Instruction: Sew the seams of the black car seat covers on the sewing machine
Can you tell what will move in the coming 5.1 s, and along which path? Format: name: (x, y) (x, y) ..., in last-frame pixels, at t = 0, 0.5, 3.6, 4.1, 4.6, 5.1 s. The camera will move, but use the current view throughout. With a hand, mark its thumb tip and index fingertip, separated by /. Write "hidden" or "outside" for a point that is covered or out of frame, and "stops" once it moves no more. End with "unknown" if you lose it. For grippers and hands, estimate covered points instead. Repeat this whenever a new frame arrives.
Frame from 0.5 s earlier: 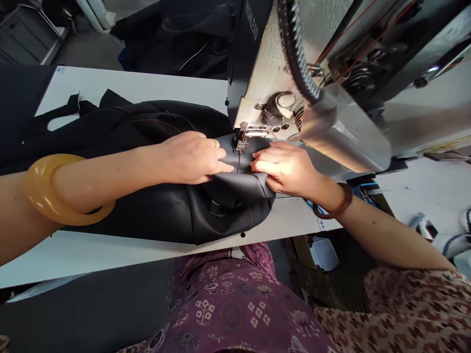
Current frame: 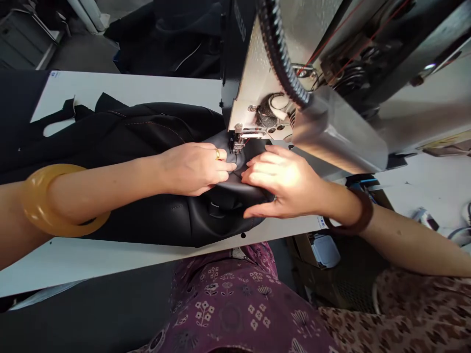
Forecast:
black car seat cover: (147, 186) (142, 190) (169, 162) (148, 202) (132, 183) (133, 183)
right hand: (246, 202)/(244, 186) (246, 186)/(246, 175) unknown

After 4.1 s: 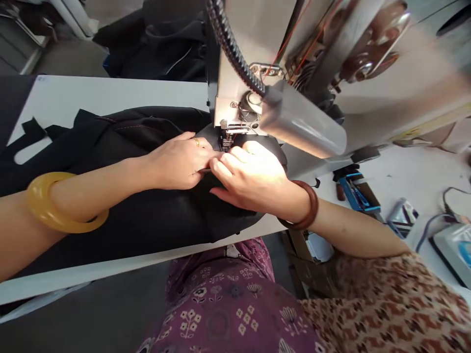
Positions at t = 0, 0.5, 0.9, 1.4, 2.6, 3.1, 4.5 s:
black car seat cover: (140, 196) (124, 181) (126, 180) (125, 204) (176, 245) (173, 245) (172, 249)
right hand: (219, 192)/(219, 184) (234, 178)/(232, 178) (239, 165)/(239, 170) (237, 165)/(230, 165) (250, 159)/(229, 157) (234, 182)/(229, 168) (227, 175)/(227, 170)

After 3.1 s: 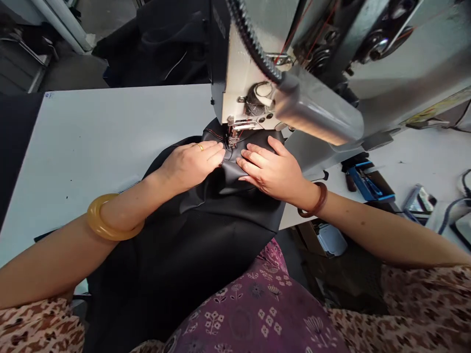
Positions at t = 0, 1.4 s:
right hand: (241, 179)/(235, 166) (234, 173)/(233, 168)

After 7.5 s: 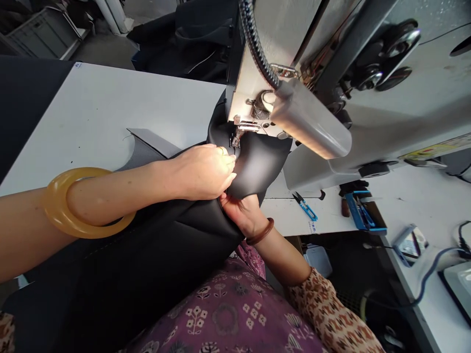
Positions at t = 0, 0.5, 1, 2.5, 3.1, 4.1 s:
black car seat cover: (151, 250) (151, 245) hidden (149, 229) (146, 228) (149, 223)
right hand: (236, 164)/(227, 156) (239, 155)/(228, 148) unknown

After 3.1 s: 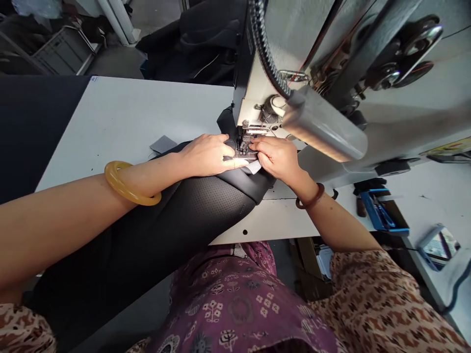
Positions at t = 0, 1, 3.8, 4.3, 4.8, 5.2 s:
black car seat cover: (162, 230) (165, 226) (212, 146) (219, 153) (216, 168) (225, 169)
left hand: (244, 163)/(228, 163) (236, 189)/(233, 166) unknown
right hand: (259, 150)/(245, 146) (258, 152)/(247, 148) (228, 183)/(230, 179) (235, 184)/(249, 184) (220, 184)/(230, 187) (243, 173)/(259, 176)

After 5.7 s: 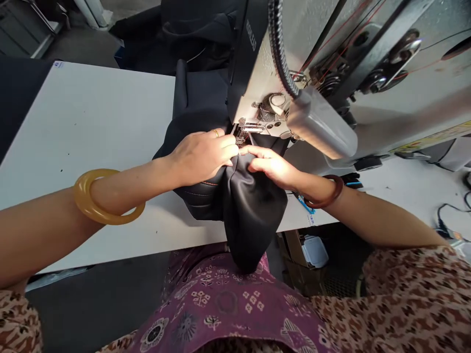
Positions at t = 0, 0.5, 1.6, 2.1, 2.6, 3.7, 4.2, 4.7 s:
black car seat cover: (224, 172) (220, 160) (227, 170) stops
left hand: (230, 158)/(229, 157) (220, 171)/(232, 161) stops
right hand: (246, 168)/(235, 161) (240, 161)/(243, 163) (251, 138)/(246, 135) (252, 139)/(245, 136) unknown

